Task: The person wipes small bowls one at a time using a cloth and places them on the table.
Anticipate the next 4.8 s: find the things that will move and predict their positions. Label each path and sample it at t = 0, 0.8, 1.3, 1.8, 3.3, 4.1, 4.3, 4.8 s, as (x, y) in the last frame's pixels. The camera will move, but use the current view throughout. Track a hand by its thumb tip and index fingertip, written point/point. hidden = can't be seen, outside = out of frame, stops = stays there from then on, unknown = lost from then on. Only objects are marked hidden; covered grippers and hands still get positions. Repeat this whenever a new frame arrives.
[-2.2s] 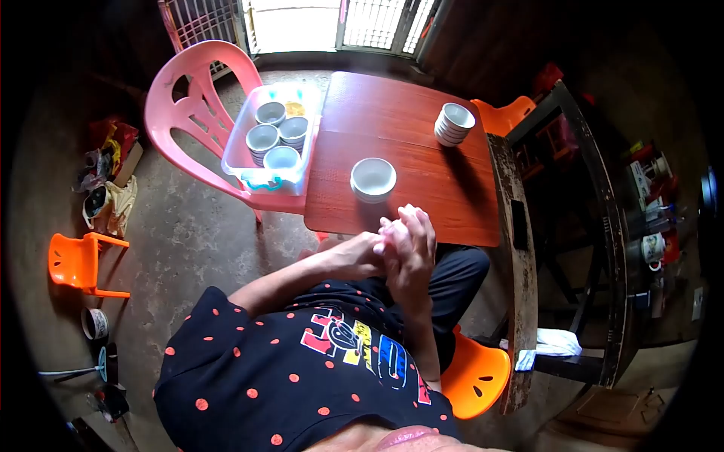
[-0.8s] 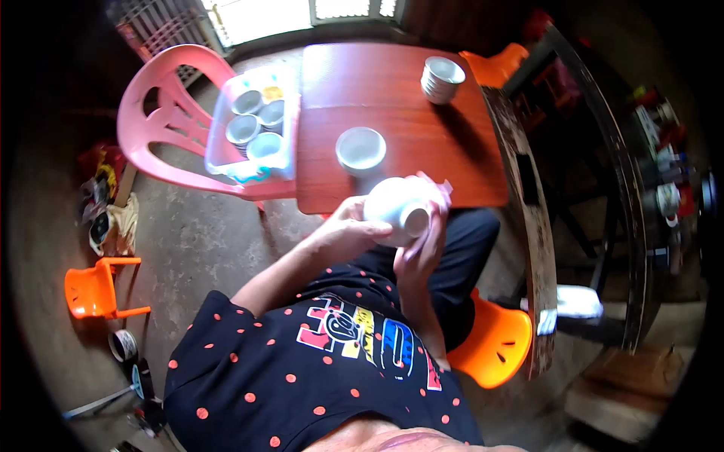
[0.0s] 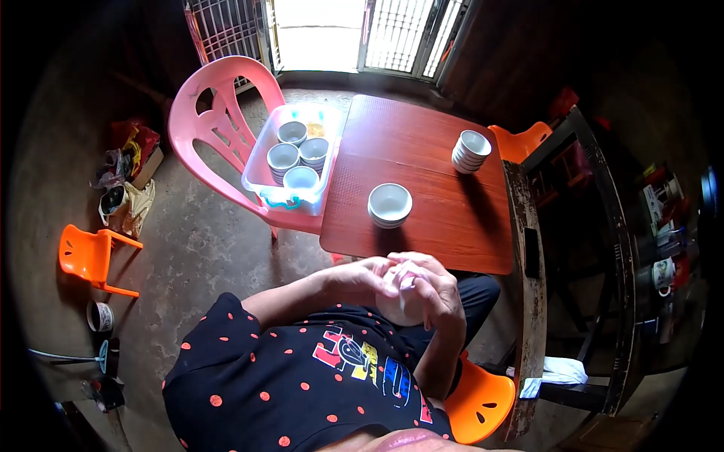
small white ceramic bowl: (400, 298) (402, 285) (413, 286) (414, 280) (411, 277) (408, 264) (410, 278) (420, 278)
pink cloth: (408, 278) (416, 265) (436, 274) (435, 262) (433, 260) (420, 251) (422, 270) (432, 260)
left hand: (391, 285)/(416, 274) (400, 308)/(412, 292) (398, 309)/(408, 298) (406, 306)/(414, 293) (404, 290)/(420, 276) (407, 288)/(414, 275) (404, 301)/(414, 289) (403, 304)/(411, 295)
right hand: (425, 275)/(407, 265) (408, 268)/(407, 262) (424, 265)/(420, 262) (437, 254)/(428, 251) (449, 254)/(434, 239) (415, 267)/(425, 241) (431, 259)/(421, 255) (436, 250)/(427, 258)

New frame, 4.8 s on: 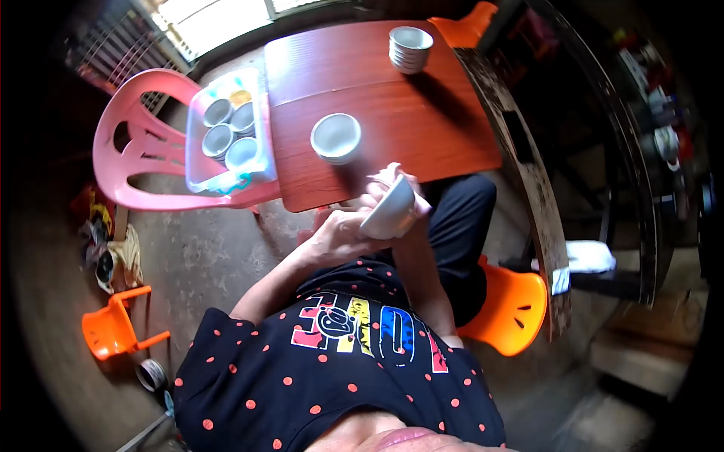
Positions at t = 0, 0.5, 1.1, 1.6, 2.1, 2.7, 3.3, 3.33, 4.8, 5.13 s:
small white ceramic bowl: (390, 210) (380, 200) (369, 206) (380, 197) (363, 217) (376, 223) (377, 197) (378, 198) (394, 193) (377, 176)
pink cloth: (397, 185) (410, 192) (406, 197) (400, 177) (373, 201) (392, 212) (406, 184) (405, 184) (421, 174) (394, 189)
left hand: (381, 247)/(387, 233) (372, 216)/(383, 192) (340, 202)/(372, 185) (386, 223)/(392, 200) (375, 243)/(383, 231) (377, 247)/(386, 225) (375, 221)/(381, 195) (374, 220)/(380, 194) (388, 219)/(396, 204) (346, 175)/(366, 163)
right hand: (397, 172)/(390, 185) (400, 185)/(391, 176) (398, 210)/(388, 190) (416, 177)/(394, 160) (367, 197)/(369, 191) (390, 178)/(377, 190) (384, 186)/(393, 160) (384, 187)/(397, 158) (421, 174)/(400, 161) (385, 194)/(414, 170)

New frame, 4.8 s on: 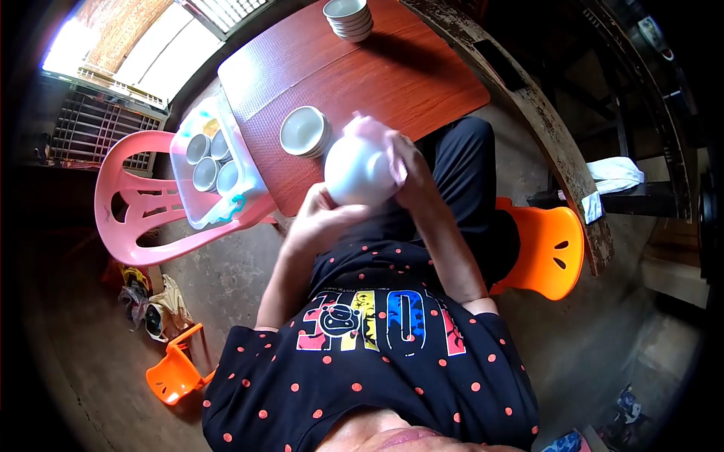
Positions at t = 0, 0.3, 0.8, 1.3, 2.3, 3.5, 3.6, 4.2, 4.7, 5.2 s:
small white ceramic bowl: (360, 172) (335, 161) (319, 172) (342, 171) (320, 175) (319, 171) (317, 174) (315, 171) (321, 175) (320, 175)
pink cloth: (382, 142) (351, 170) (347, 162) (370, 183) (330, 204) (318, 198) (319, 204) (321, 181) (327, 194) (320, 209)
left hand: (360, 202)/(368, 182) (308, 170)/(328, 150) (305, 177)/(321, 152) (323, 165)/(321, 139) (293, 157)/(306, 141) (284, 145)/(312, 142) (289, 148)/(314, 145) (284, 143)/(310, 137) (293, 147)/(320, 143) (291, 146)/(313, 143)
right hand: (381, 143)/(356, 137) (344, 179)/(365, 142) (347, 177)/(346, 162) (374, 163)/(355, 156) (333, 229)/(323, 217) (309, 225)/(298, 203) (309, 220)/(301, 197) (328, 192)/(300, 169) (333, 201)/(312, 176) (313, 237)/(307, 205)

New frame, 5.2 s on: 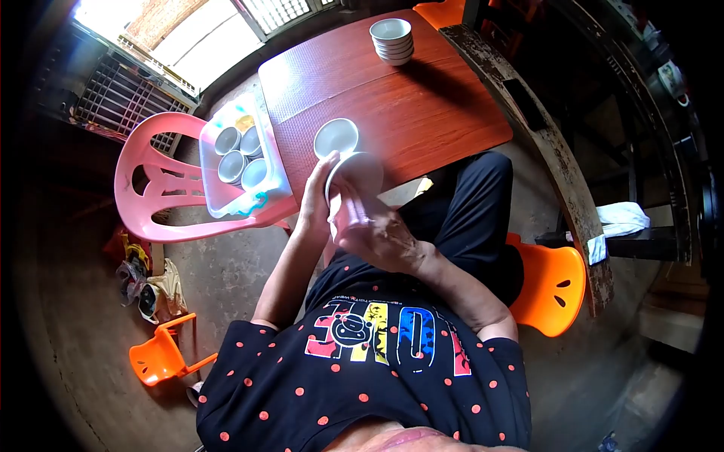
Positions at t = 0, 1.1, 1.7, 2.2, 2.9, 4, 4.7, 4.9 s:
small white ceramic bowl: (354, 183) (348, 156) (354, 168) (356, 164) (360, 178) (385, 194) (399, 193) (391, 178)
pink cloth: (350, 215) (370, 170) (356, 194) (377, 171) (394, 188) (402, 171) (413, 165) (368, 184)
left hand: (331, 152)/(350, 153) (297, 162)/(339, 131) (349, 167)/(354, 141) (347, 167)/(356, 140) (342, 174)/(374, 150) (379, 213)/(388, 189) (391, 203)/(401, 193) (403, 211)/(413, 186)
right hand: (339, 239)/(338, 209) (359, 204)/(356, 187) (345, 211)/(343, 198) (368, 195)/(365, 186) (383, 198)/(379, 184) (360, 211)/(366, 183) (418, 154)/(398, 150) (418, 166)/(387, 162)

